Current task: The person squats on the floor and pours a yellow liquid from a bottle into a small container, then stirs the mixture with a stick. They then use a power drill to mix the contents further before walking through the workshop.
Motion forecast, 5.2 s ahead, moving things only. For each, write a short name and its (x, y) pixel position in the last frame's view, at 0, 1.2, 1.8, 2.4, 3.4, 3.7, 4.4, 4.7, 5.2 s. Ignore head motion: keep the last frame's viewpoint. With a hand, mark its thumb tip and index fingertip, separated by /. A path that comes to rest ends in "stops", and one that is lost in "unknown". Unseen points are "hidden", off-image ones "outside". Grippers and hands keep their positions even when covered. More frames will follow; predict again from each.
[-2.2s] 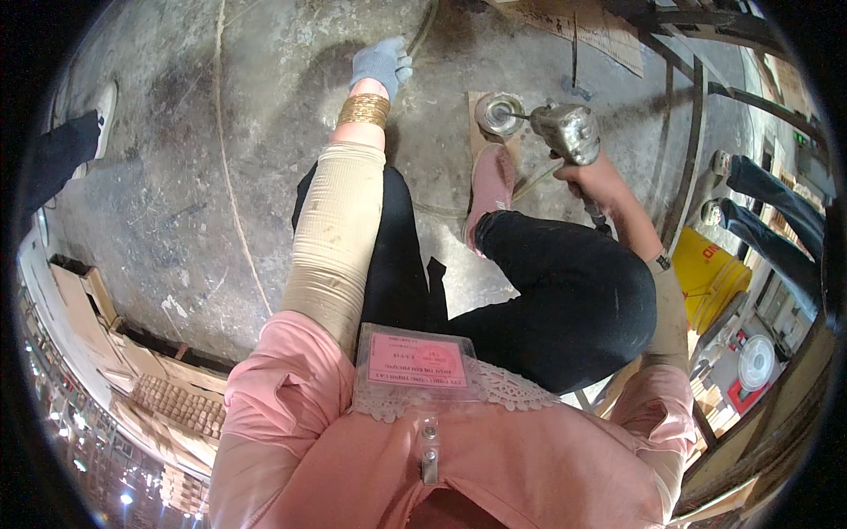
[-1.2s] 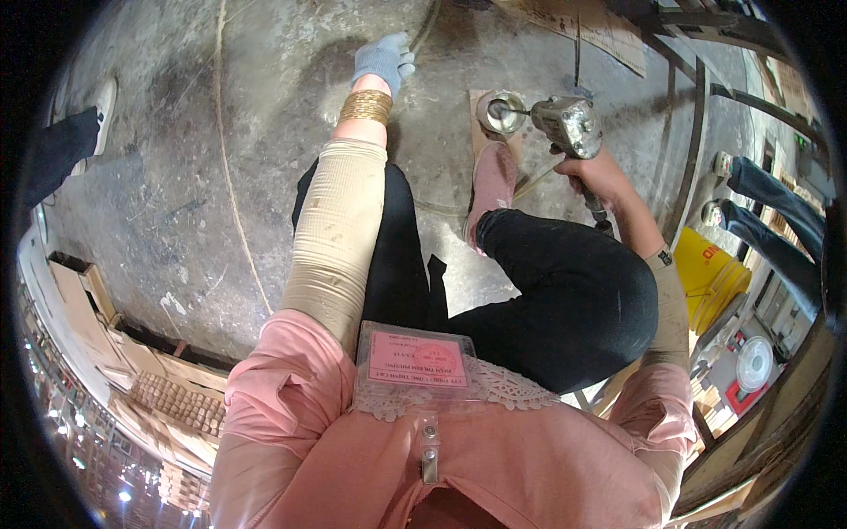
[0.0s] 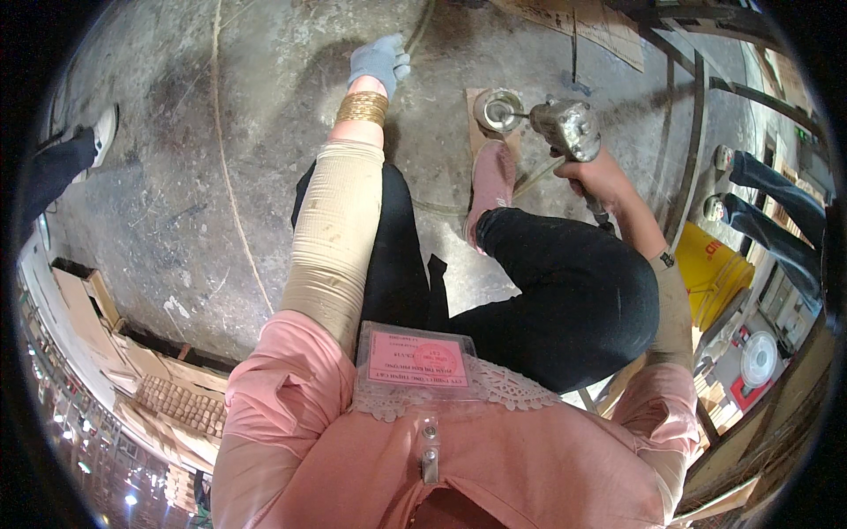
metal pneumatic drill: (566, 130) (566, 129) (580, 139) (576, 124) (576, 119) (576, 116) (582, 147) (573, 157) (583, 154)
left hand: (400, 35)/(400, 38) (396, 34)/(401, 37) (430, 46)/(424, 48) (441, 90)/(442, 88) (444, 106)/(443, 102) (452, 102)/(452, 97) (522, 123)/(515, 121) (532, 115)/(538, 126) (532, 118)/(542, 120)
right hand: (560, 171)/(556, 156) (556, 169)/(553, 154) (581, 169)/(584, 163) (544, 129)/(544, 119) (516, 115)/(525, 102) (517, 116)/(528, 103) (570, 174)/(590, 161) (555, 186)/(567, 179) (567, 194)/(572, 185)

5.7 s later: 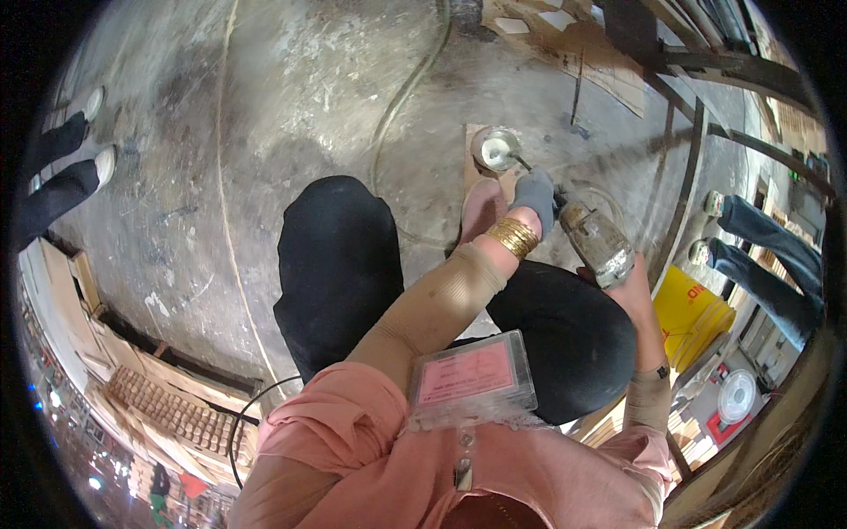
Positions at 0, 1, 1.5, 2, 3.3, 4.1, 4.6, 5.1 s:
metal pneumatic drill: (598, 245) (615, 221) (602, 232) (600, 243) (583, 182) hidden hidden hidden
metal mixing bit: (519, 160) (522, 126) (523, 151) (532, 161) (539, 50) hidden hidden hidden
small cup on wooden base: (494, 149) (494, 149) (494, 149) (494, 149) (494, 149) (494, 149) (496, 123) (257, 54)
left hand: (542, 164)/(555, 176) (570, 157)/(568, 152) (558, 160)/(569, 170) (568, 201)/(557, 188) (544, 60)/(530, 63) (451, 140)/(441, 141) (475, 131)/(470, 126) (300, 74)/(294, 55)
right hand: (589, 274)/(597, 253) (582, 254)/(591, 239) (582, 289)/(589, 259) (578, 277)/(590, 251) (578, 200)/(598, 191) (561, 143)/(563, 142) (535, 143)/(532, 142) (485, 33)/(481, 17)

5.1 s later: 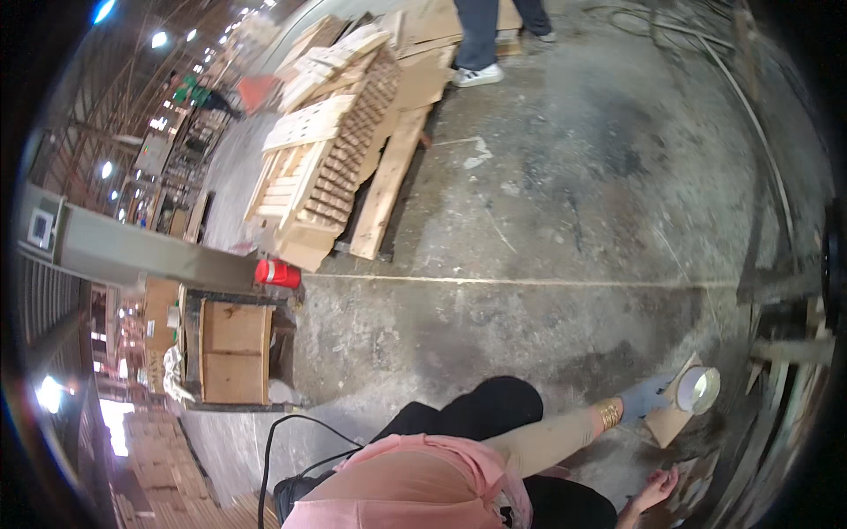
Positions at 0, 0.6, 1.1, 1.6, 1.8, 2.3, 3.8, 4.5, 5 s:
small cup on wooden base: (692, 393) (357, 139) (132, 151) (48, 355) (67, 409) (93, 438) (114, 425) (113, 381) (116, 364)
thin wooden-handled brush: hidden (664, 399) outside hidden hidden hidden (98, 415) (101, 379) (107, 360)
left hand: (671, 399)/(681, 383) (377, 243)/(390, 199) (159, 236)/(187, 208) (79, 398)/(89, 386) (92, 442)/(101, 435) (109, 463)/(116, 462) (120, 437)/(122, 436) (117, 391)/(118, 390) (118, 372)/(120, 372)
right hand: (668, 470)/(678, 464) (715, 413)/(705, 411) unknown

